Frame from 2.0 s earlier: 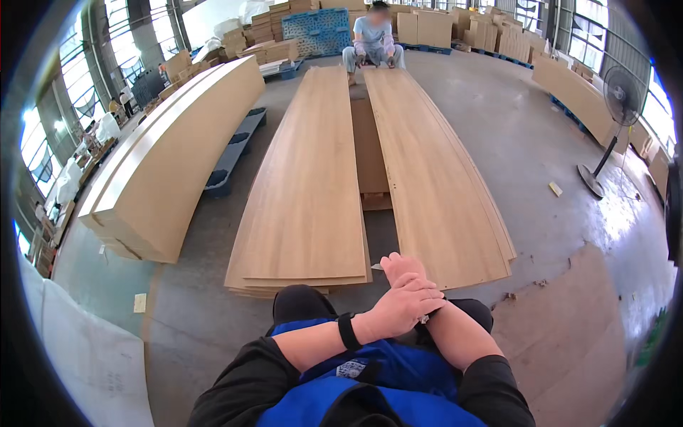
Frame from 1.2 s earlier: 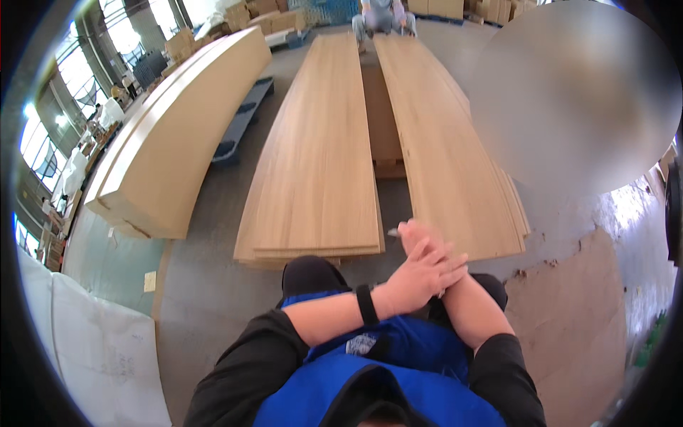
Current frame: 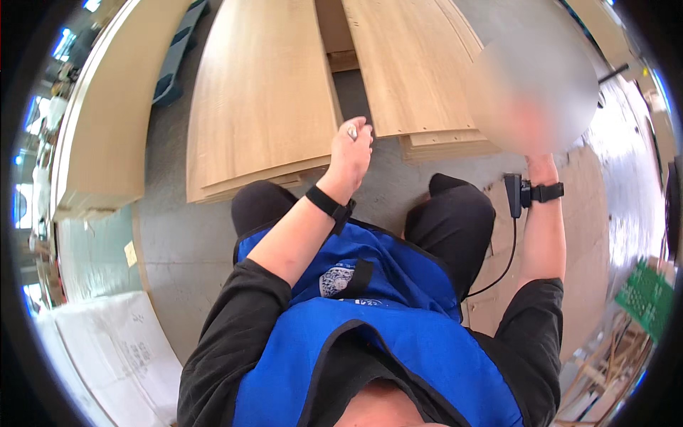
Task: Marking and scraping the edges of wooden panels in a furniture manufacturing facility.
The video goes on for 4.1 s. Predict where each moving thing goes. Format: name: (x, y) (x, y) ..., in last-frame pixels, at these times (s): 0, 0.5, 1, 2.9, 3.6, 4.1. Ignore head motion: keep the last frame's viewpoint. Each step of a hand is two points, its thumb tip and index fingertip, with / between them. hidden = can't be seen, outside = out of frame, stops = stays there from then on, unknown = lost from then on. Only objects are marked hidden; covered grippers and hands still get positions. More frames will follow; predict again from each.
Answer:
long light wood panel: (403, 43) (418, 37) (404, 12) outside outside (200, 77)
white marker pen: (352, 131) (365, 151) (362, 139) (315, 156) (287, 109) (155, 177)
flat metal scraper blade: (484, 136) (515, 139) (517, 128) (536, 66) (291, 19) (271, 127)
left hand: (366, 127)/(365, 122) (366, 132)/(374, 134) (371, 127)/(384, 129) (323, 142)/(336, 149) (300, 102)/(288, 66) (135, 161)/(147, 147)
right hand: (518, 96)/(511, 99) (510, 134)/(506, 136) (507, 119)/(500, 124) (513, 49)/(509, 46) (277, 30)/(279, 7) (265, 125)/(265, 118)

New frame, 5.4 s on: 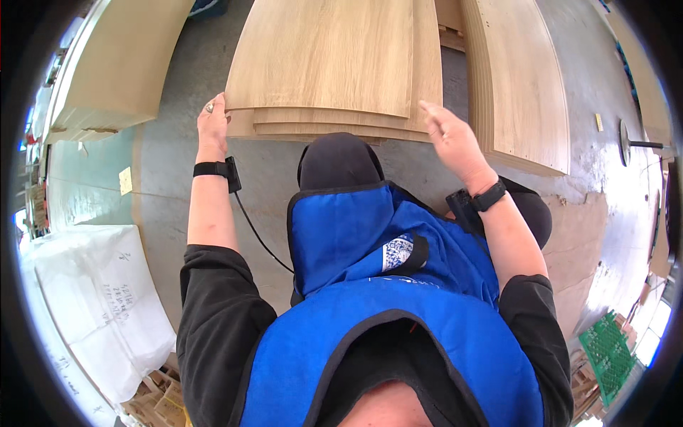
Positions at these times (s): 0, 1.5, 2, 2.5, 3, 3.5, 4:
long light wood panel: (333, 37) (346, 46) (360, 45) (356, 40) outside stops
white marker pen: (210, 108) (420, 109) (410, 111) (399, 108) (437, 111) (503, 129) (495, 125)
flat metal scraper blade: (435, 123) (431, 109) (415, 105) (404, 100) (449, 103) (524, 136) (518, 145)
left hand: (220, 95)/(225, 95) (327, 128)/(317, 97) (300, 111)/(293, 76) (300, 110)/(293, 77) (297, 109)/(293, 78) (400, 142)/(375, 87) (492, 130)/(489, 135)
right hand: (430, 121)/(427, 106) (419, 109)/(419, 96) (415, 110)/(407, 97) (405, 106)/(399, 94) (440, 106)/(438, 92) (510, 125)/(514, 112) (509, 133)/(512, 125)

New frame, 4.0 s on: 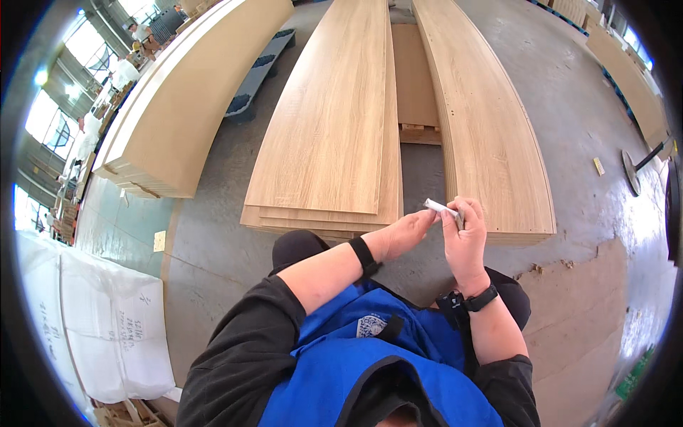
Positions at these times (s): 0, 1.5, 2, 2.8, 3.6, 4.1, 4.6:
white marker pen: (441, 208) hidden hidden (427, 210) (446, 237) (445, 235) (451, 233)
flat metal scraper blade: (460, 220) (406, 252) (394, 254) (567, 256) (473, 244) (498, 218) (495, 217)
left hand: (439, 213)/(446, 219) (414, 231)/(411, 230) (411, 223)/(404, 220) (441, 211)/(443, 212) (452, 241)/(448, 237) (448, 238)/(445, 237) (454, 236)/(449, 233)
right hand: (449, 211)/(451, 203) (398, 250)/(396, 237) (385, 257)/(385, 246) (565, 250)/(566, 247) (472, 248)/(475, 242) (493, 219)/(495, 216) (493, 217)/(492, 214)

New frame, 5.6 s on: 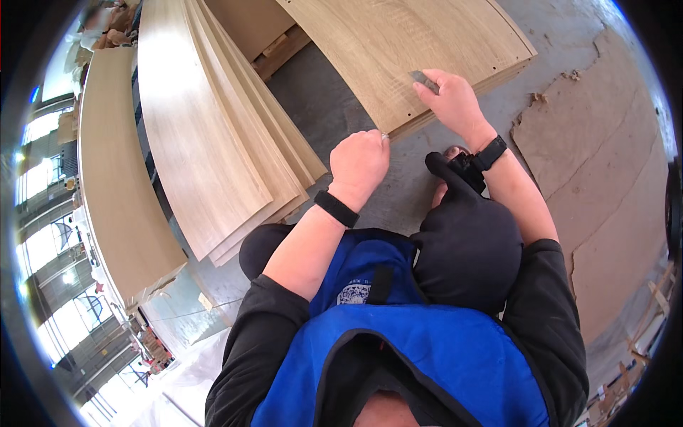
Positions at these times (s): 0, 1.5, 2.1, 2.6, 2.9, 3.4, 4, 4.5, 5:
long light wood panel: (390, 27) (390, 27) (390, 27) (390, 27) (390, 27) (390, 27) (390, 27) (390, 27) outside
white marker pen: (383, 137) (373, 132) (373, 137) (372, 138) (374, 137) (369, 133) (366, 134) (344, 134) (361, 126)
flat metal scraper blade: (425, 81) (426, 81) (430, 81) (430, 80) (430, 82) (429, 77) (424, 83) (465, 66) (505, 39)
left hand: (386, 138)/(375, 147) (390, 129)/(380, 133) (390, 139)/(376, 133) (386, 133)/(382, 139) (386, 132)/(385, 142) (379, 126)/(382, 133) (387, 129)/(381, 132) (362, 127)/(362, 131) (371, 122)/(371, 118)
right hand: (418, 86)/(421, 79) (421, 85)/(423, 77) (423, 84)/(425, 75) (424, 84)/(426, 76) (422, 85)/(425, 76) (422, 81)/(425, 74) (420, 87)/(422, 80) (469, 75)/(468, 64) (509, 46)/(511, 42)

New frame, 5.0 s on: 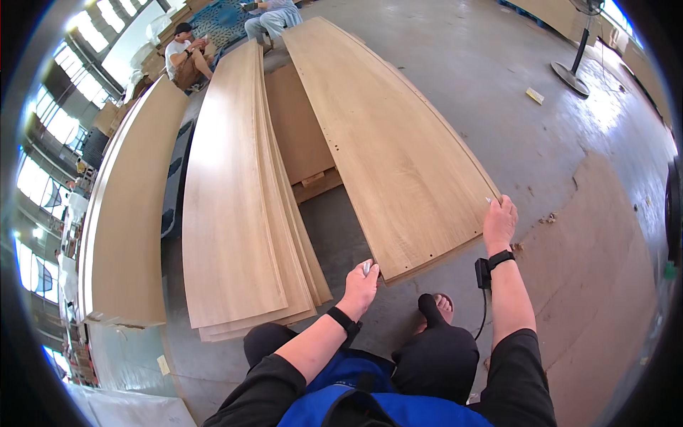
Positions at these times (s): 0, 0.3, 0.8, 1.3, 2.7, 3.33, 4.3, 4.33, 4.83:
long light wood panel: (384, 133) (369, 134) (343, 144) (351, 144) (338, 163) (339, 166) (333, 168) (332, 168) (347, 153)
white marker pen: (367, 267) (361, 271) (370, 298) (373, 301) (355, 310) (354, 310) (359, 310) (359, 309) (334, 323)
flat metal scraper blade: (490, 201) (481, 212) (493, 242) (509, 231) hidden hidden hidden hidden hidden
left hand: (375, 265)/(376, 262) (370, 270)/(369, 271) (373, 297)/(374, 304) (378, 300)/(376, 300) (363, 312)/(359, 310) (361, 311)/(355, 307) (365, 309)/(359, 312) (365, 309)/(359, 312) (339, 325)/(337, 313)
right hand: (492, 207)/(495, 203) (486, 218)/(488, 215) (494, 247)/(497, 241) (507, 228)/(509, 230) (497, 258)/(492, 262) (495, 257)/(491, 261) (497, 254)/(494, 257) stops

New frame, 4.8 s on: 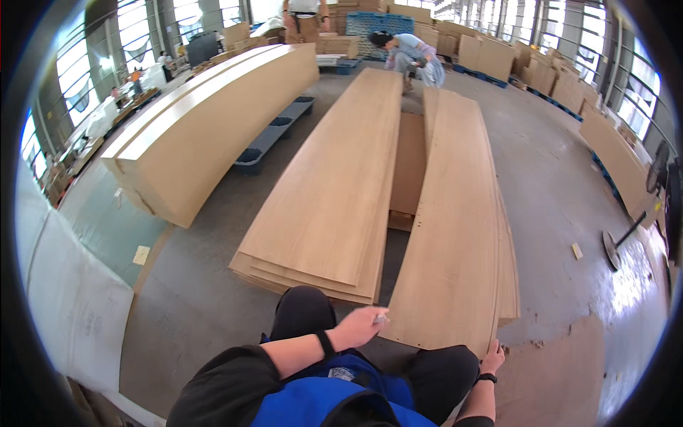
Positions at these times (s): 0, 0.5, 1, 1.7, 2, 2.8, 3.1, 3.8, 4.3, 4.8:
long light wood panel: (459, 213) (458, 215) (461, 197) (463, 212) (464, 216) (460, 214) (459, 212) (441, 174) (397, 168) (413, 185)
left hand: (387, 321)/(386, 312) (140, 375)/(142, 381) outside (138, 334)/(137, 336) (141, 312)/(139, 314) (175, 262)/(169, 258) (186, 255)/(180, 249) outside outside outside
right hand: (497, 339)/(493, 342) (500, 337)/(498, 338) (511, 342)/(516, 337) (499, 341)/(503, 336) (500, 326)/(501, 327) (502, 337)/(498, 342) (502, 337)/(498, 342) (438, 253)/(435, 242) (382, 227)/(378, 221) (375, 243)/(373, 238)

